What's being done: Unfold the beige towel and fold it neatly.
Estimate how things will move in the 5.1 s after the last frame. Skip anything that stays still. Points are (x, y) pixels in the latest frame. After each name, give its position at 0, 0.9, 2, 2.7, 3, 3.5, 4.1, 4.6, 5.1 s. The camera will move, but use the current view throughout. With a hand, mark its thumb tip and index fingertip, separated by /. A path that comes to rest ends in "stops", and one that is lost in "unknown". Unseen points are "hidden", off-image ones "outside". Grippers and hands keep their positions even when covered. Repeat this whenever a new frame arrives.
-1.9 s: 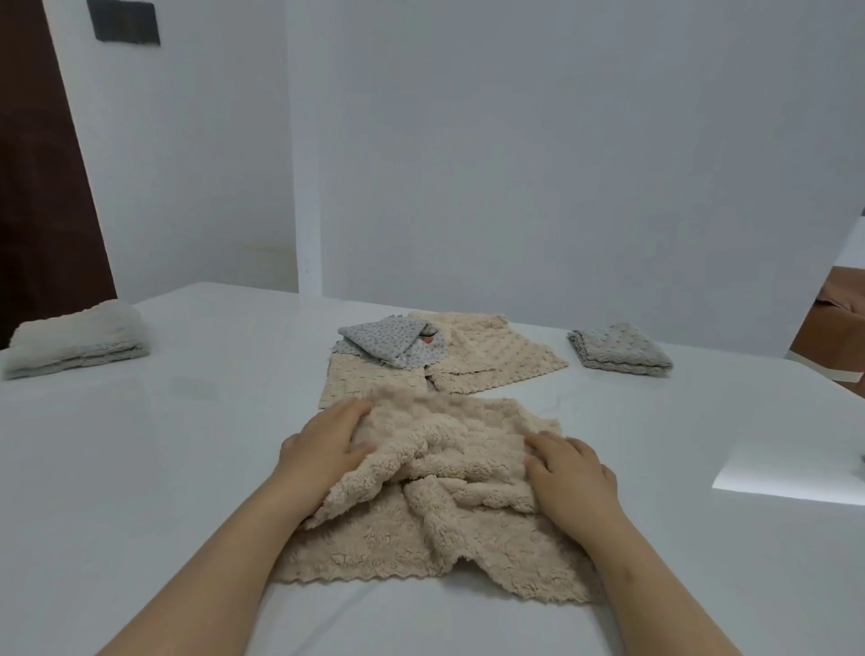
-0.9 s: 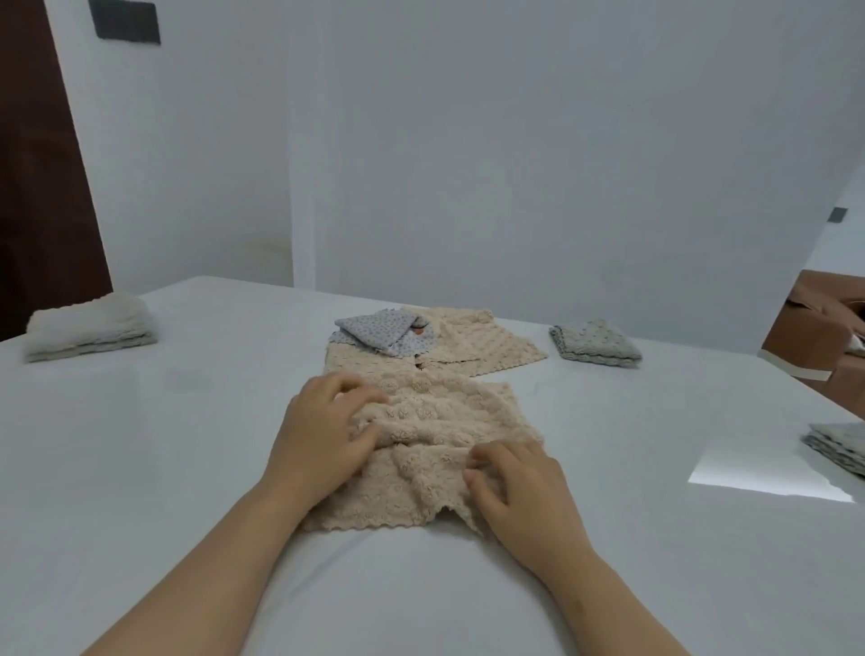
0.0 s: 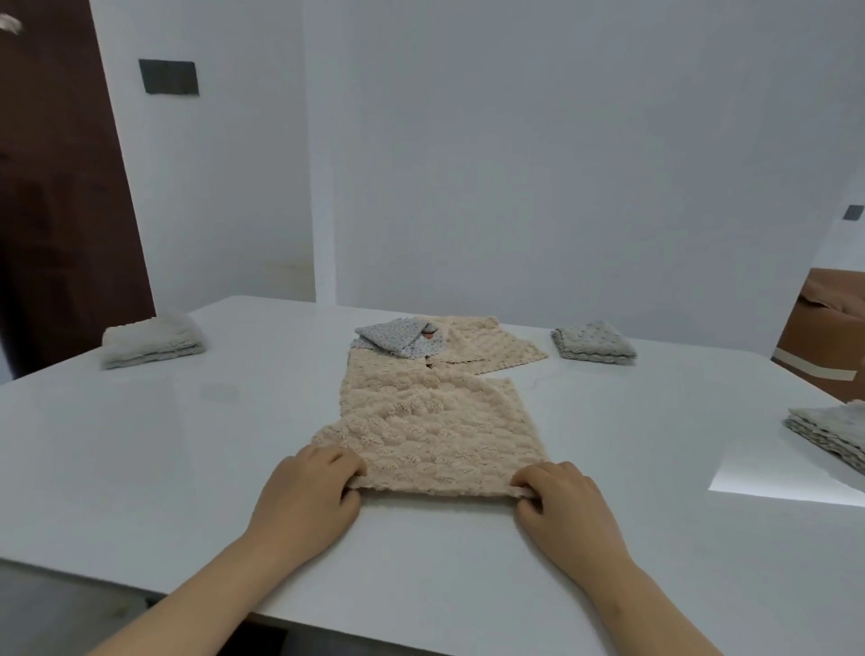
beige checker-textured towel: (435, 438) (443, 468) (439, 448) (439, 447) (440, 450) (439, 450) (433, 445) (425, 444) (431, 436)
left hand: (342, 491)/(354, 496) (334, 434)/(343, 435) (362, 388)/(362, 395) (365, 384)/(360, 387) (369, 397)/(369, 390) (359, 391)/(347, 392) (352, 379)/(337, 390) (345, 380)/(353, 376) (351, 379)/(357, 373)
right hand: (525, 488)/(504, 477) (546, 455)/(544, 460) (521, 404)/(514, 410) (517, 406)/(516, 405) (517, 406)/(519, 409) (510, 414)/(515, 412) (514, 390)/(521, 405) (499, 408)/(502, 388) (509, 421)/(520, 385)

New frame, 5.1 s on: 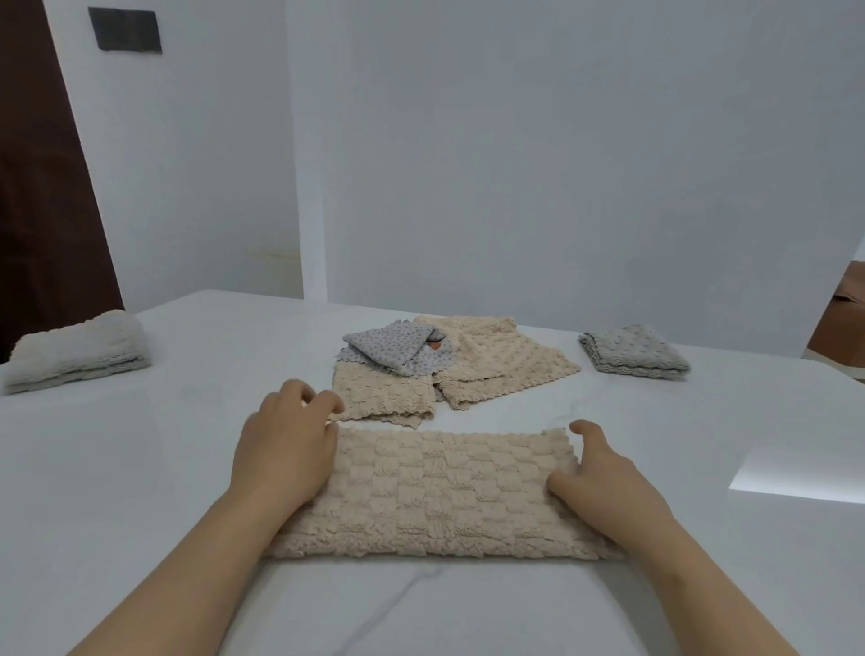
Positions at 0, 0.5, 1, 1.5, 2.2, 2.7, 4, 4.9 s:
beige checker-textured towel: (443, 492) (454, 486) (466, 490) (401, 504) (375, 495) (381, 501) (394, 527) (511, 437)
left hand: (333, 415)/(343, 404) (443, 493)/(437, 444) (441, 477)/(433, 435) (344, 390)/(357, 405) (360, 443)/(360, 423) (367, 434)/(371, 402) (361, 506)/(325, 510) (465, 442)/(476, 406)
right hand: (553, 475)/(563, 420) (567, 478)/(584, 488) (583, 463)/(584, 481) (441, 402)/(442, 416) (381, 480)/(368, 503) (398, 467)/(390, 423) (435, 522)/(470, 526) (537, 460)/(544, 451)

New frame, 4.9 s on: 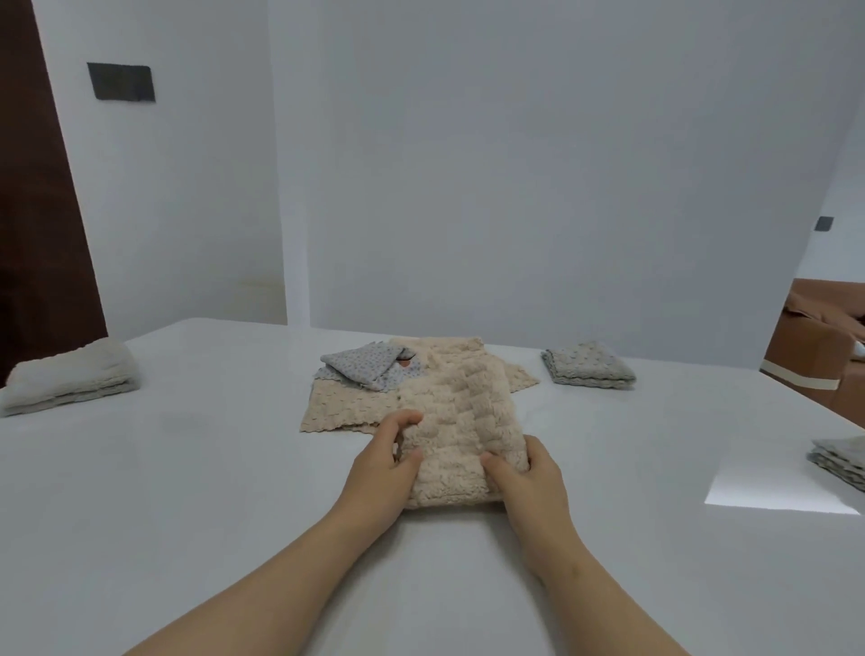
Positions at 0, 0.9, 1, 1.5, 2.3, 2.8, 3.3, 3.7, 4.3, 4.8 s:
beige checker-textured towel: (459, 436) (502, 380) (503, 387) (489, 452) (450, 358) (445, 311) (445, 317) (446, 352) (444, 350) (440, 346)
beige bubble-textured towel: (503, 369) (456, 363) (454, 367) (439, 405) (453, 463) stops
beige scallop-edged towel: (349, 407) (329, 413) (315, 419) (226, 498) (188, 490) stops
gray floral cloth: (369, 365) (368, 368) (360, 375) (314, 423) (274, 432) stops
left hand: (421, 442)/(429, 410) (434, 393)/(431, 394) (416, 400)/(420, 400) (372, 474)/(381, 466) (402, 338)/(403, 370) (396, 305)/(437, 341) (429, 324)/(424, 299) (431, 349)/(420, 332) (427, 348)/(433, 339) (441, 357)/(434, 344)
right hand: (481, 455)/(486, 447) (515, 384)/(521, 371) (516, 393)/(521, 380) (518, 453)/(522, 442) (479, 342)/(483, 342) (466, 295)/(467, 294) (462, 321)/(471, 318) (467, 352)/(472, 335) (469, 354)/(468, 341) (471, 349)/(471, 343)

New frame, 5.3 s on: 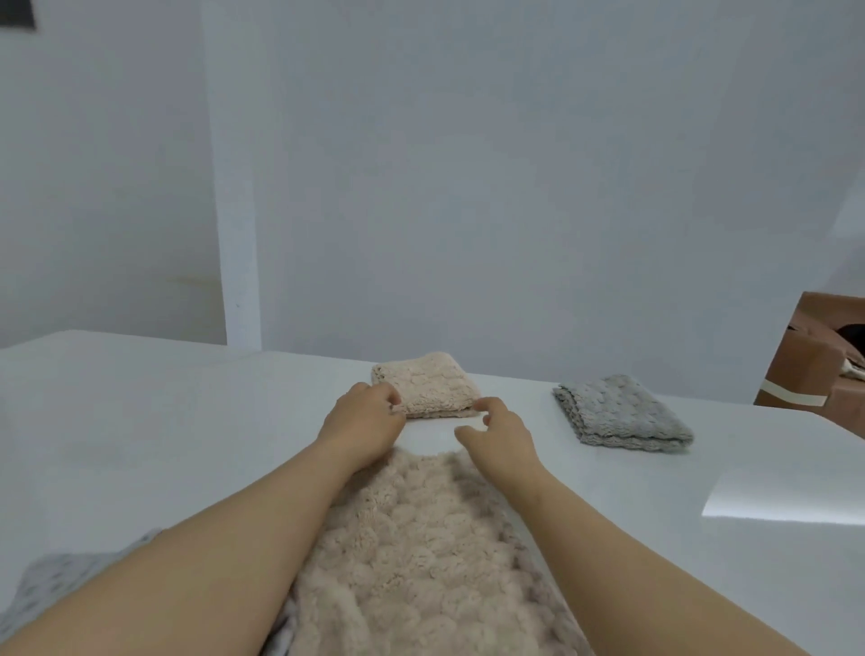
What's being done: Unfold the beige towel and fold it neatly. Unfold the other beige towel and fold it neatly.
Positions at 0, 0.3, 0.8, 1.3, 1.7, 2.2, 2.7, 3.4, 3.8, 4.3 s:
beige bubble-textured towel: (439, 561) (439, 561) (439, 561) (449, 522) (449, 499) (445, 488) (462, 527) (493, 532) (515, 546) (511, 563)
gray floral cloth: (74, 575) (74, 575) (74, 575) (162, 596) (202, 523) (186, 503) (115, 543) (75, 596) stops
left hand: (396, 408)/(399, 398) (396, 430)/(400, 423) outside/(324, 651) outside outside/(285, 592) (258, 601)/(244, 568) outside/(205, 585) outside outside outside
right hand: (460, 426)/(468, 398) (456, 461)/(454, 428) outside/(399, 649) outside outside/(367, 646) outside outside outside outside outside

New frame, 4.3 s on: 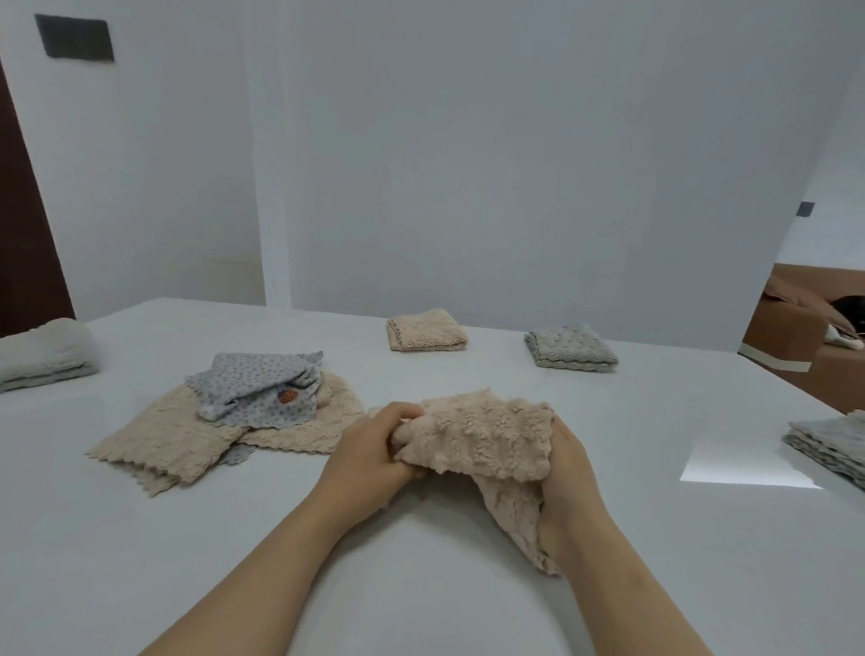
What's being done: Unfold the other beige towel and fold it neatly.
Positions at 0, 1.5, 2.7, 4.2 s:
beige bubble-textured towel: (487, 449) (450, 465) (449, 457) (440, 526)
left hand: (433, 465)/(438, 424) (353, 392)/(338, 373) (350, 457)/(365, 435) (404, 466)/(400, 413)
right hand: (505, 412)/(488, 407) (533, 454)/(533, 431) (529, 445)/(513, 422) (486, 462)/(492, 466)

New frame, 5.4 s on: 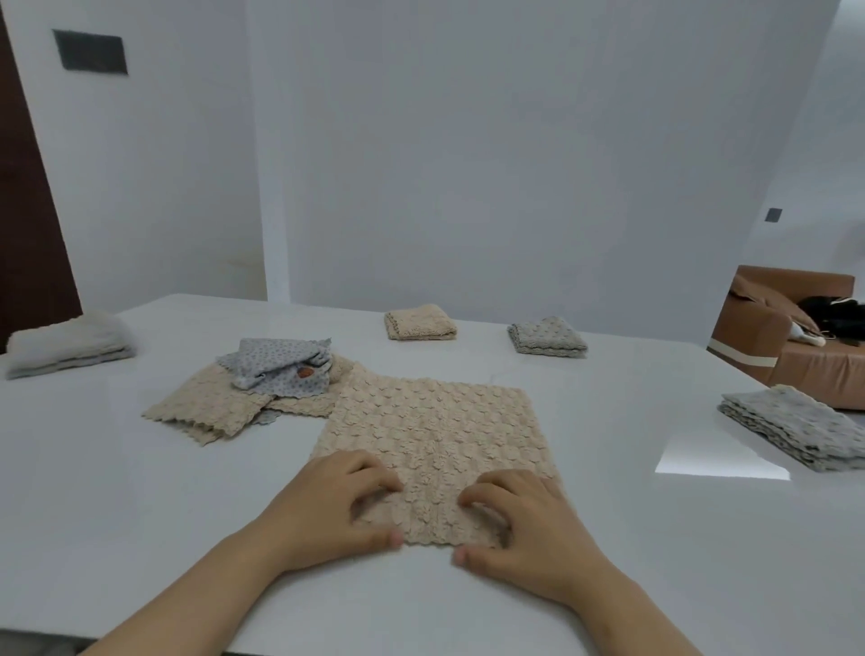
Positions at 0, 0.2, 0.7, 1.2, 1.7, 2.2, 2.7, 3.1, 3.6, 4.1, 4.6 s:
beige bubble-textured towel: (435, 449) (435, 444) (435, 438) (430, 479) (417, 479) (415, 463) (416, 469) (404, 463) (400, 461) (399, 459) (398, 449)
left hand: (406, 539)/(412, 482) (393, 511)/(398, 492) (322, 451)/(313, 463) (309, 445)/(291, 471) (308, 412)/(295, 440) (309, 408)/(301, 429) (324, 415)/(322, 413) (308, 395)/(307, 397) (312, 403)/(305, 408) (310, 397)/(299, 405) (301, 389)/(292, 403)
right hand: (456, 560)/(443, 491) (484, 522)/(459, 486) (555, 488)/(539, 465) (556, 482)/(593, 522) (530, 439)/(563, 474) (510, 414)/(522, 438) (503, 422)/(502, 425) (496, 422)/(497, 430) (488, 415)/(491, 423) (494, 405)/(490, 413) (495, 385)/(492, 390)

